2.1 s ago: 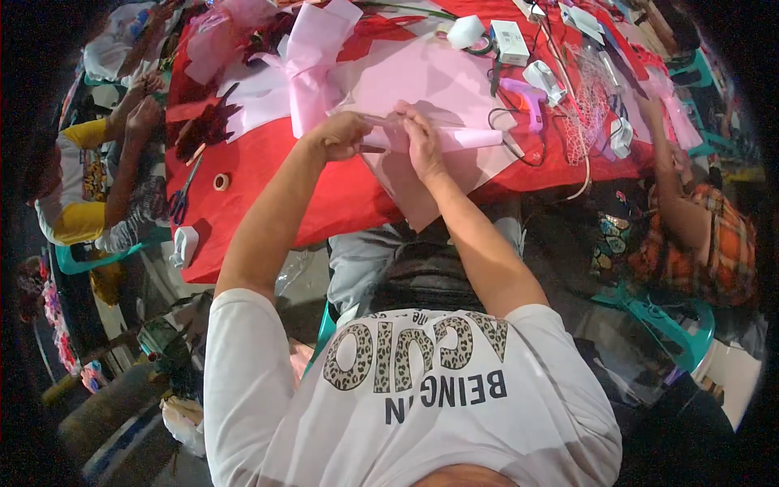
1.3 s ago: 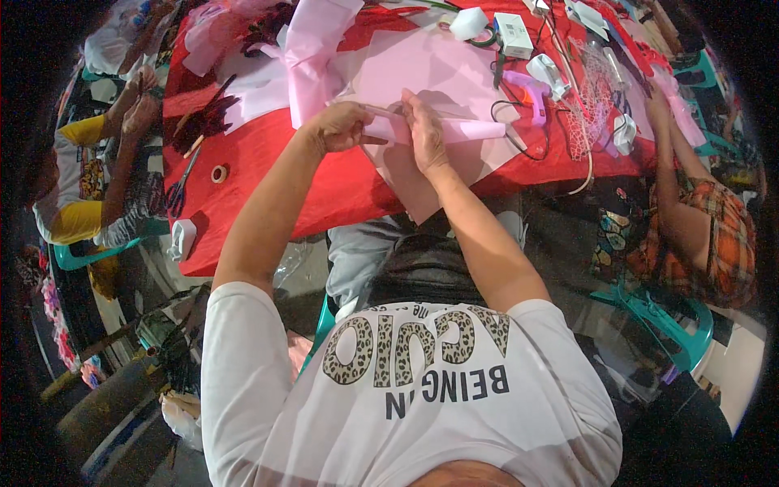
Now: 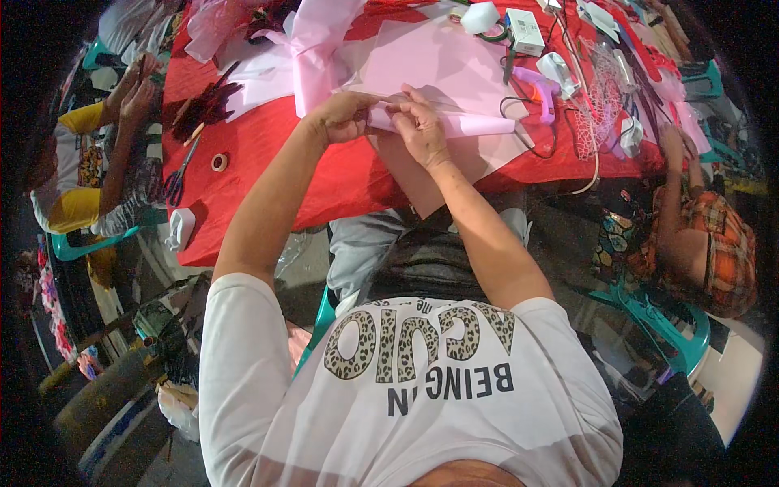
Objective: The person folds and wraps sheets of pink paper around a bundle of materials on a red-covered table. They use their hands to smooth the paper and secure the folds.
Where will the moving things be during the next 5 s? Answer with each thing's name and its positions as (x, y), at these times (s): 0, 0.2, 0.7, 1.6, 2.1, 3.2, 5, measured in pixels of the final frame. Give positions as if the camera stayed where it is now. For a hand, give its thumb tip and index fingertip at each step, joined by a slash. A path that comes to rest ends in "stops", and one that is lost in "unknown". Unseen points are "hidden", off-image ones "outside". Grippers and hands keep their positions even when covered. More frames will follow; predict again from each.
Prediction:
left hand: (377, 97)/(394, 101) (378, 93)/(396, 100) (389, 120)/(404, 108) (376, 119)/(395, 108) (372, 115)/(386, 101) (366, 106)/(380, 107) (381, 108)/(393, 105)
right hand: (397, 117)/(389, 108) (395, 118)/(388, 107) (392, 118)/(390, 110) (410, 104)/(398, 96) (408, 104)/(399, 96) (399, 104)/(389, 96) (403, 102)/(396, 92)

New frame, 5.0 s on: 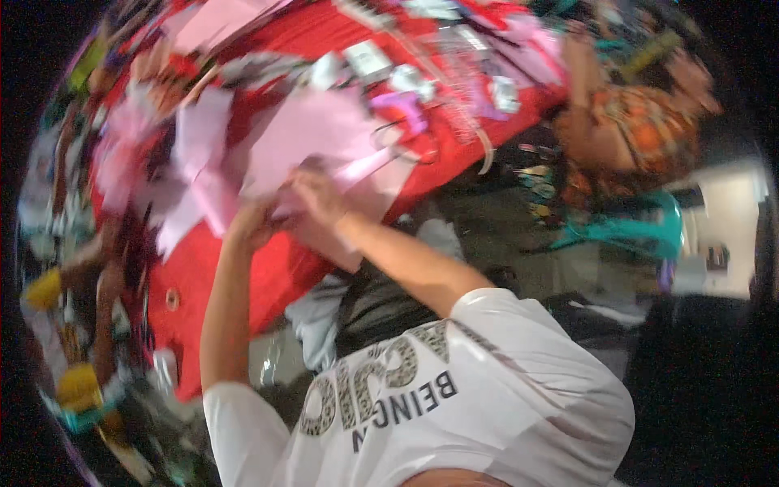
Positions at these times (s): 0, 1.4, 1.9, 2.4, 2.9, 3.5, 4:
right hand: (294, 185)/(285, 179) (302, 183)/(290, 183) (298, 188)/(289, 187) (297, 202)/(287, 199) (299, 203)/(289, 197) (296, 204)/(288, 190) (295, 205)/(288, 191)

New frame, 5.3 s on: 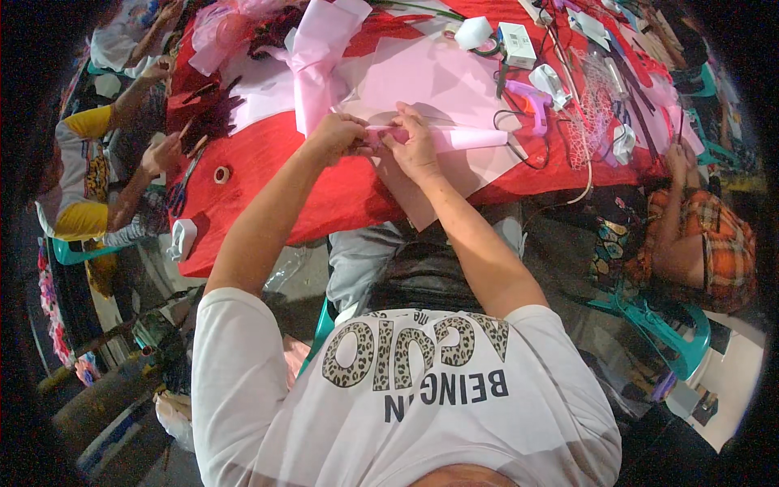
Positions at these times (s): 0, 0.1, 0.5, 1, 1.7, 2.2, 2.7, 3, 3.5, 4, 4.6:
left hand: (368, 133)/(371, 131) (370, 131)/(373, 128) (367, 127)/(374, 129) (370, 118)/(374, 122) (378, 131)/(380, 122) (371, 135)/(377, 132) (372, 134)/(376, 132) (373, 135)/(376, 131) (370, 129)/(381, 117) (372, 97)/(383, 112) (385, 121)/(387, 110)
right hand: (384, 133)/(392, 124) (387, 132)/(393, 123) (386, 131)/(391, 124) (390, 137)/(395, 120) (393, 137)/(394, 124) (406, 129)/(396, 123) (410, 131)/(398, 121) (414, 129)/(403, 118) (412, 129)/(400, 118) (400, 126)/(399, 116) (397, 131)/(398, 116)

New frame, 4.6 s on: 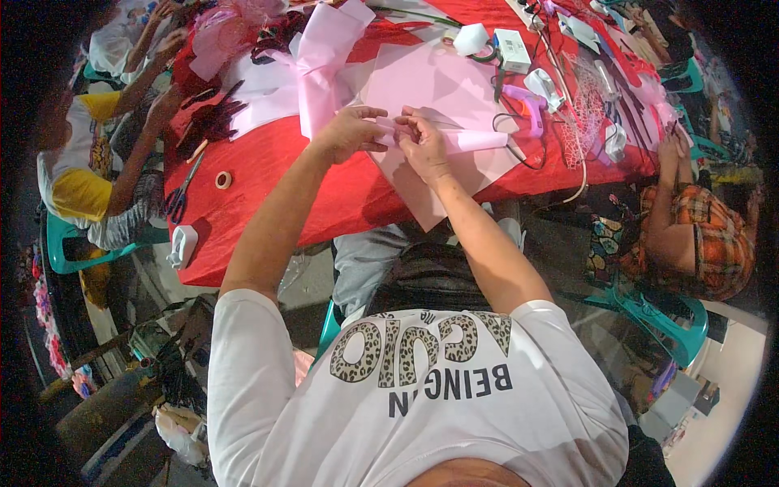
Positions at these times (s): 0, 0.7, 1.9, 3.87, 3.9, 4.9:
left hand: (387, 125)/(387, 115) (385, 129)/(379, 121) (374, 134)/(385, 127) (375, 135)/(382, 123) (375, 136)/(382, 124) (362, 130)/(376, 134)

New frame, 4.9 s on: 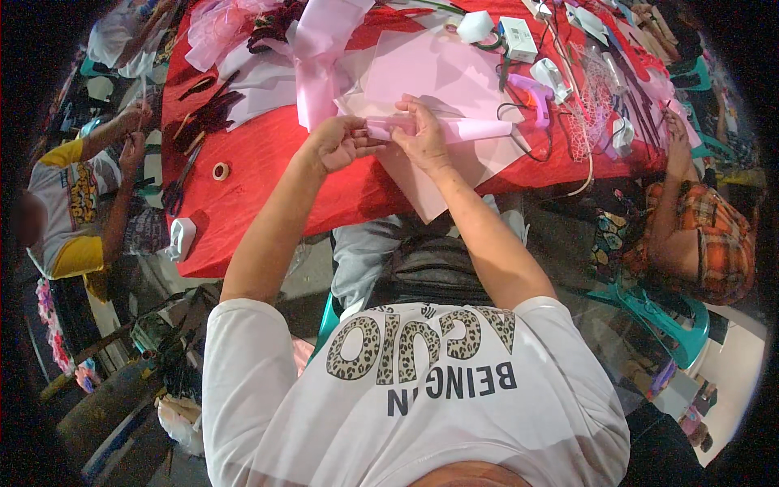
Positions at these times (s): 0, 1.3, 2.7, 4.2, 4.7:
left hand: (362, 118)/(377, 123) (361, 151)/(379, 153) (355, 141)/(368, 144) (365, 141)/(365, 145) (365, 142)/(367, 147)
right hand: (393, 128)/(398, 106) (393, 131)/(399, 107) (391, 132)/(391, 118) stops

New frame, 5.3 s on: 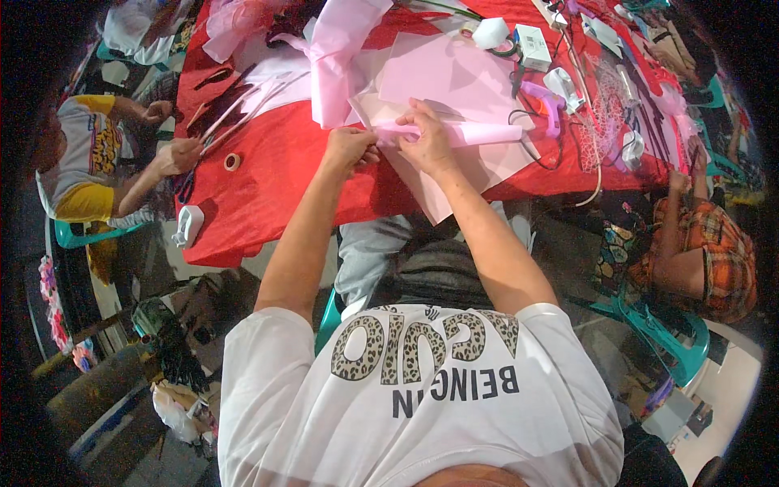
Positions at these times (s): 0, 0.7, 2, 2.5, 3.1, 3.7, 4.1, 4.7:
left hand: (378, 137)/(376, 143) (375, 140)/(375, 148) (382, 130)/(377, 129) (372, 121)/(372, 122) (371, 116)/(364, 105) (398, 169)/(398, 145) (400, 164)/(396, 138) (372, 131)/(371, 121)
right hand: (400, 136)/(402, 122) (401, 132)/(403, 119) (398, 134)/(404, 114) (398, 134)/(403, 115) (396, 133)/(403, 113) (398, 135)/(407, 105) (404, 135)/(403, 118) (404, 134)/(401, 123)

